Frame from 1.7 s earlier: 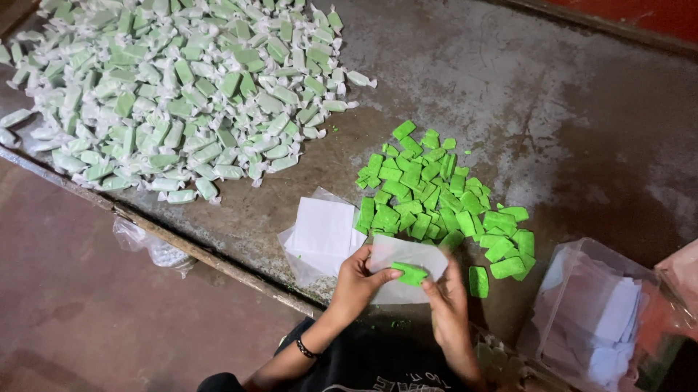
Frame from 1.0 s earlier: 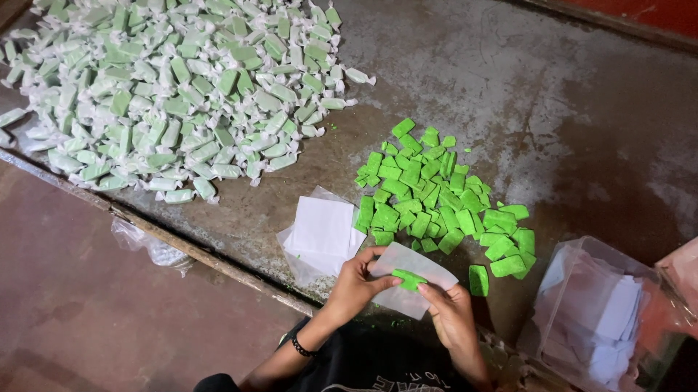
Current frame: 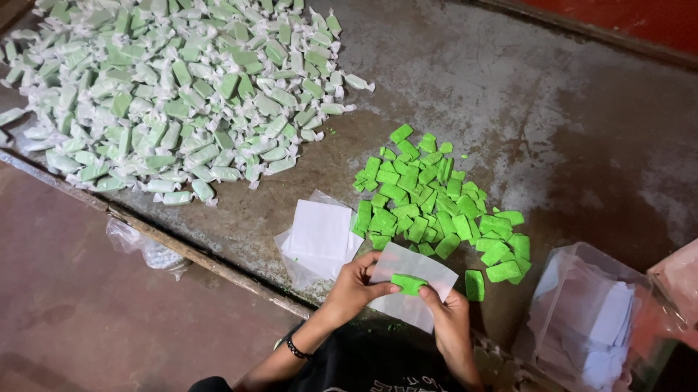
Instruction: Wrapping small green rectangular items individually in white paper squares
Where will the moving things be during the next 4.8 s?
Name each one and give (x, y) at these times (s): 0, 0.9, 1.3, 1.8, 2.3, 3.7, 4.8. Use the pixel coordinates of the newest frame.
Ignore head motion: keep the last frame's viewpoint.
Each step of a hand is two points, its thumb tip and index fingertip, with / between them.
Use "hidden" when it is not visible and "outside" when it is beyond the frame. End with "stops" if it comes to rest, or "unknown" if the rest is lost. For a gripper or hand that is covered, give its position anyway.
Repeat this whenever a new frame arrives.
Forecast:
green rectangular piece: (474, 285) (474, 285) (474, 285) (474, 285) (474, 285) (469, 282) (448, 281)
left hand: (399, 289)/(397, 259) (402, 301)/(409, 275) (409, 287)/(396, 267) (402, 309)/(399, 298) (395, 297)/(403, 286) (298, 220)/(298, 227) (292, 227)/(294, 208)
right hand: (421, 289)/(421, 276) (423, 292)/(419, 277) (412, 293)/(437, 257) (413, 301)/(421, 297) (430, 288)/(431, 288) (479, 289)/(480, 280) (451, 293)/(456, 284)

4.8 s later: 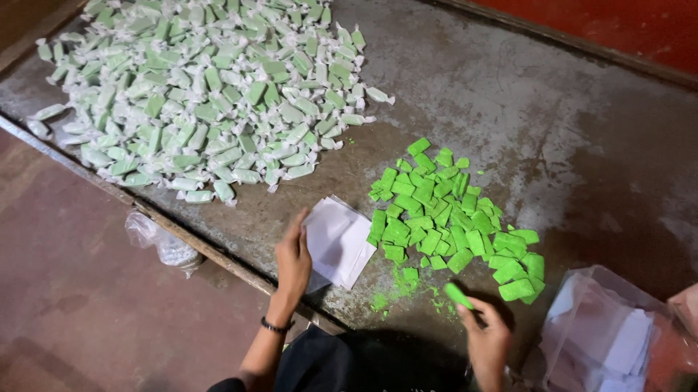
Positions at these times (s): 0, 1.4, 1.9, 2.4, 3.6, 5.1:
green rectangular piece: (458, 296) (425, 292) (434, 291) (412, 285) (417, 303) hidden
white paper square: (334, 235) (422, 292) (433, 291) (413, 278) (418, 304) hidden
left hand: (306, 232)/(310, 213) (387, 273)/(394, 245) (396, 286)/(390, 232) (407, 283)/(392, 284) (411, 304)/(406, 303) (317, 221)/(301, 213)
right hand: (460, 308)/(466, 299) (433, 301)/(436, 286) (444, 299)/(447, 284) (436, 319)/(466, 273) (431, 306)/(431, 300) (458, 268)/(459, 248)

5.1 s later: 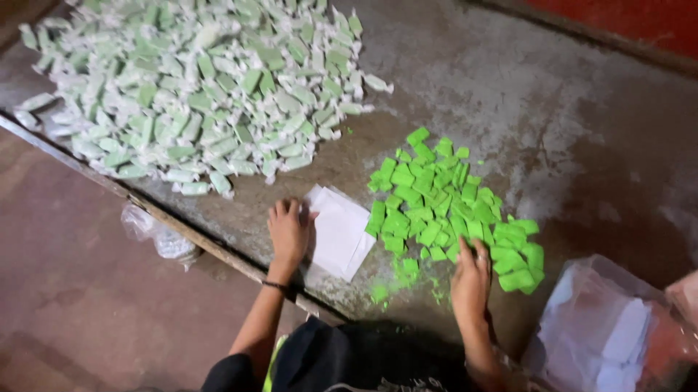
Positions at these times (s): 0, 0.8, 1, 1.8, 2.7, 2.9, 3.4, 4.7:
green rectangular piece: (456, 252) (462, 270) (463, 271) (436, 271) (419, 269) (420, 271) (421, 272) (415, 286)
white paper square: (339, 229) (340, 235) (338, 235) (352, 229) (423, 273) (423, 275) (423, 270) (417, 285)
left hand: (317, 213)/(301, 206) (315, 221)/(314, 215) (319, 220)/(318, 220) (359, 235)/(357, 238) (413, 272)/(409, 237) (412, 272)/(412, 253) (413, 270)/(411, 253) (418, 300)/(423, 282)
right hand: (459, 259)/(460, 239) (463, 276)/(474, 265) (464, 276)/(475, 266) (441, 281)/(446, 271) (427, 277)/(426, 265) (425, 280)/(428, 263) (425, 284)/(428, 266) (432, 291)/(437, 288)

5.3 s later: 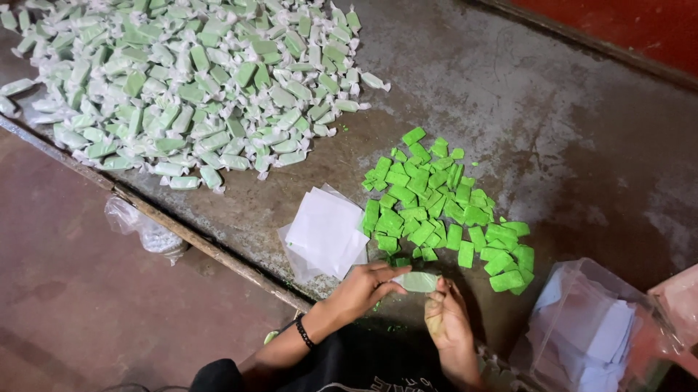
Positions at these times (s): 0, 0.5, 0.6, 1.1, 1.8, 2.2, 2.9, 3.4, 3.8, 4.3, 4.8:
green rectangular piece: (418, 282) (415, 300) (410, 292) hidden hidden hidden hidden hidden hidden hidden hidden
white paper square: (418, 282) (415, 300) (410, 292) hidden hidden hidden hidden hidden hidden hidden hidden
green rectangular piece: (466, 254) (466, 254) (466, 254) (464, 255) (407, 274) (406, 278) (402, 286) (401, 289) (409, 291) (415, 286) (320, 160)
white paper square: (326, 224) (326, 224) (326, 224) (332, 225) (406, 269) (409, 277) (406, 279) (406, 286) (411, 291) (415, 286) (320, 160)
left hand: (404, 293)/(412, 271) (407, 320)/(403, 307) (396, 300)/(390, 298) (316, 228)/(308, 226) (400, 273)/(403, 271) (394, 274)/(404, 258) (399, 282)/(394, 275) (401, 284)/(400, 282) (403, 297)/(402, 288) (397, 286)/(399, 289) (340, 235)/(345, 236)
right hand: (440, 284)/(442, 281) (423, 284)/(431, 284) (416, 282)/(420, 281) (460, 263)/(469, 255) (408, 280)/(412, 266) (407, 286)/(413, 268) (411, 288)/(407, 273) (412, 292)/(425, 264) (414, 300)/(419, 293) (436, 286)/(442, 285) (429, 270)/(425, 262)

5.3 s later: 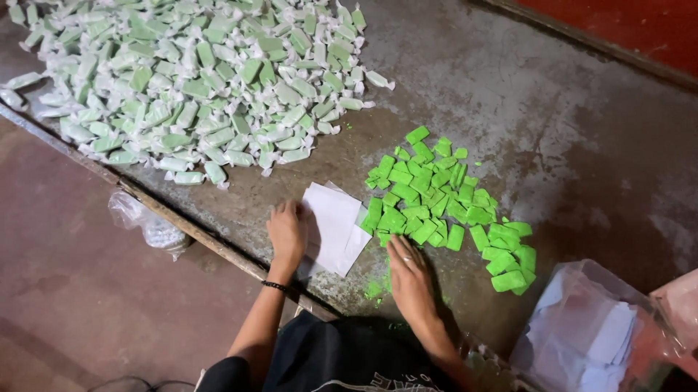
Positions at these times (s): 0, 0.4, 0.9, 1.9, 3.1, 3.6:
green rectangular piece: hidden (392, 281) (412, 274) (410, 274) (417, 276) (418, 280)
white paper square: (332, 222) (332, 222) (328, 223) (411, 268) (423, 268) (423, 269)
bunch of small green fragments: (399, 244) (382, 286) (390, 301) stops
left hand: (307, 213)/(302, 210) (301, 207)/(296, 202) (315, 218)/(318, 215) (404, 274)/(404, 249) (412, 289)/(420, 270) (420, 271)/(417, 234)
right hand: (394, 269)/(389, 245) (386, 289)/(391, 268) (420, 283)/(413, 282) (418, 279)/(425, 268) (422, 285)/(425, 272) (427, 281)/(461, 251)

